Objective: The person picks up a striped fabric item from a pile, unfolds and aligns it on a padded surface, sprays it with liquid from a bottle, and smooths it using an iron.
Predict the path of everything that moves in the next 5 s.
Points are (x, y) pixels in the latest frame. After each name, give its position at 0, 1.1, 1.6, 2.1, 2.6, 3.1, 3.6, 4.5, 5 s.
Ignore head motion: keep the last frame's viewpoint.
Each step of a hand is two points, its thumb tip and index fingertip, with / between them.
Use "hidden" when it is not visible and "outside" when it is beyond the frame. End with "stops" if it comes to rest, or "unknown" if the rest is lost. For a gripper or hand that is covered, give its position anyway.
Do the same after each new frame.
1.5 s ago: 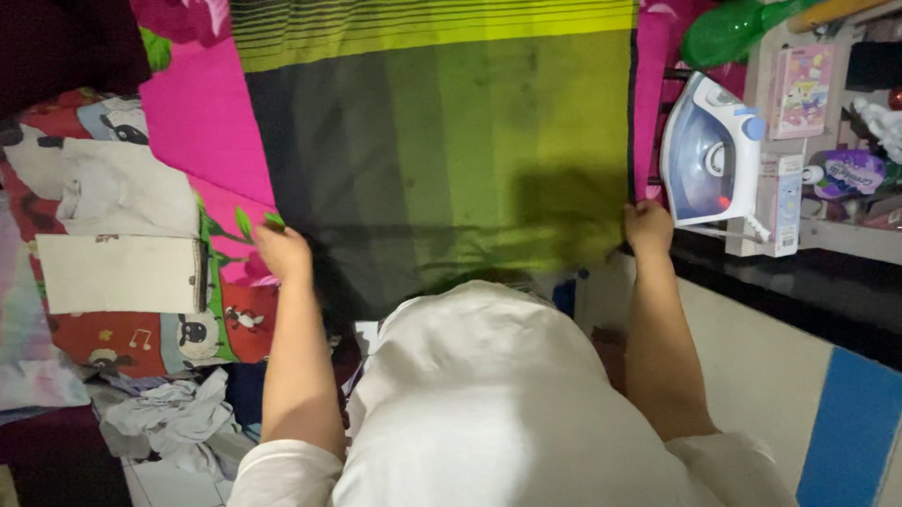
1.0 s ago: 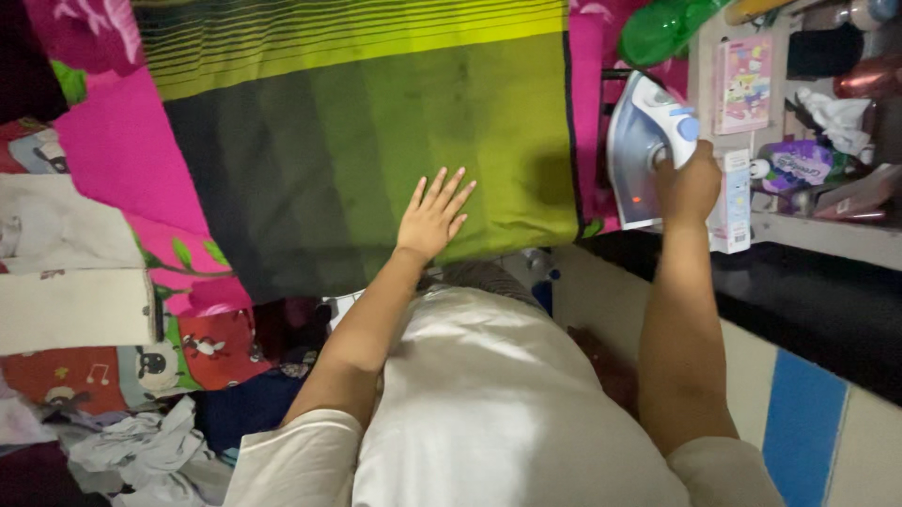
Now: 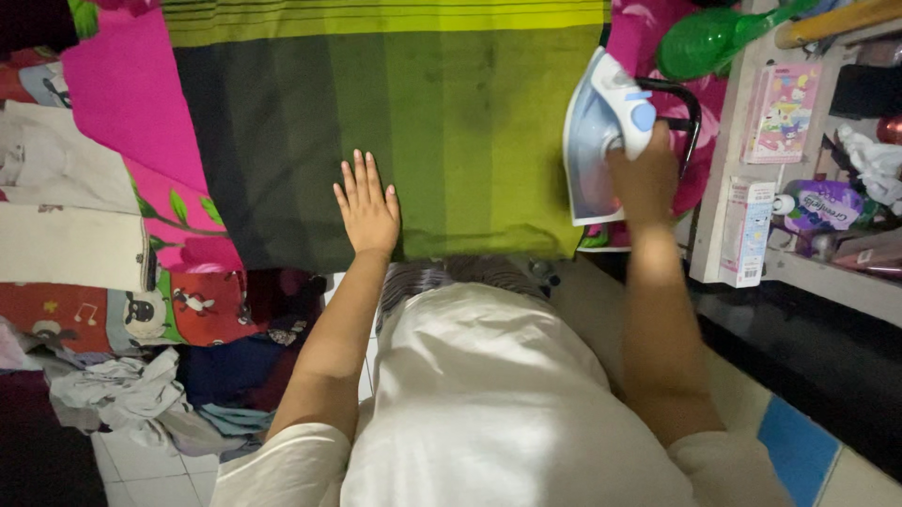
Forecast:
blue and white iron: (606, 138) (501, 120) (576, 42) (550, 18) (520, 76) (400, 97) (363, 139) (357, 95) (324, 113)
green and black striped fabric: (395, 99) (395, 99) (395, 99) (395, 99) (395, 99) (395, 99) (395, 99) (384, 50) (383, 59)
left hand: (389, 188)/(365, 157) (387, 183)/(364, 150) (392, 183)/(367, 149) (393, 182)/(369, 148) (377, 182)/(361, 149) (243, 155)/(211, 154) (226, 130)/(219, 138) outside outside
right hand: (611, 145)/(635, 128) (524, 136)/(530, 104) (588, 39)/outside (571, 19)/outside (517, 78)/(533, 53) (406, 92)/(408, 74) (357, 162)/(371, 131) (349, 93)/(355, 77) (318, 129)/(313, 86)

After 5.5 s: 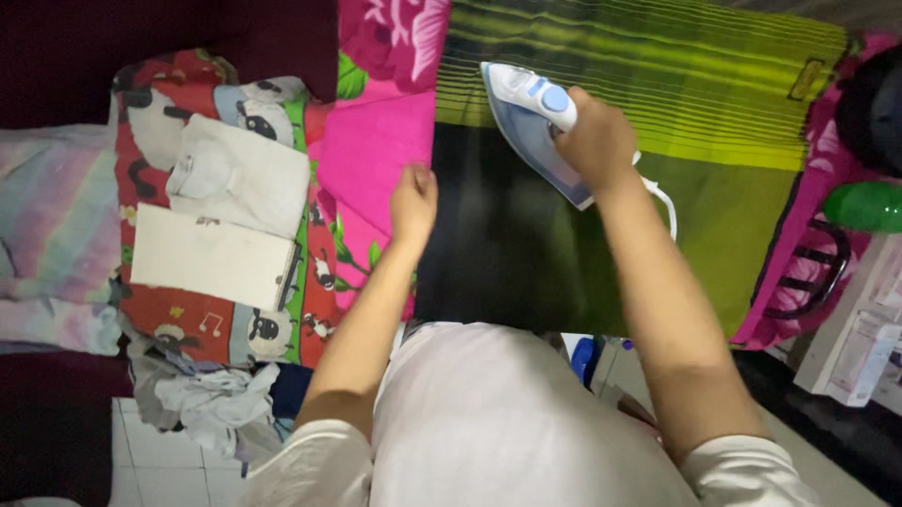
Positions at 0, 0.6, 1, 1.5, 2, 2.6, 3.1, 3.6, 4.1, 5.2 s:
blue and white iron: (540, 130) (507, 149) (510, 146) (497, 143) (482, 224) (487, 157) (485, 233) (666, 194) (793, 223) (566, 274)
green and black striped fabric: (620, 162) (601, 170) (609, 176) (606, 180) (596, 188) (607, 183) (608, 188) (608, 188) (608, 188) (600, 179)
left hand: (430, 175)/(420, 172) (442, 238)/(435, 237) (443, 250)/(435, 250) (443, 266)/(437, 265) (439, 290)/(428, 292) (432, 295)/(422, 291) (413, 282)/(401, 274) (546, 265)/(549, 225) (551, 267)/(560, 231) (412, 254)/(411, 255)
right hand: (557, 120)/(562, 104) (532, 146)/(529, 122) (526, 148)/(524, 116) (520, 142)/(516, 108) (511, 241)/(502, 204) (515, 153)/(508, 129) (484, 242)/(499, 217) (678, 187)/(705, 184) (807, 214)/(811, 210) (577, 305)/(577, 270)

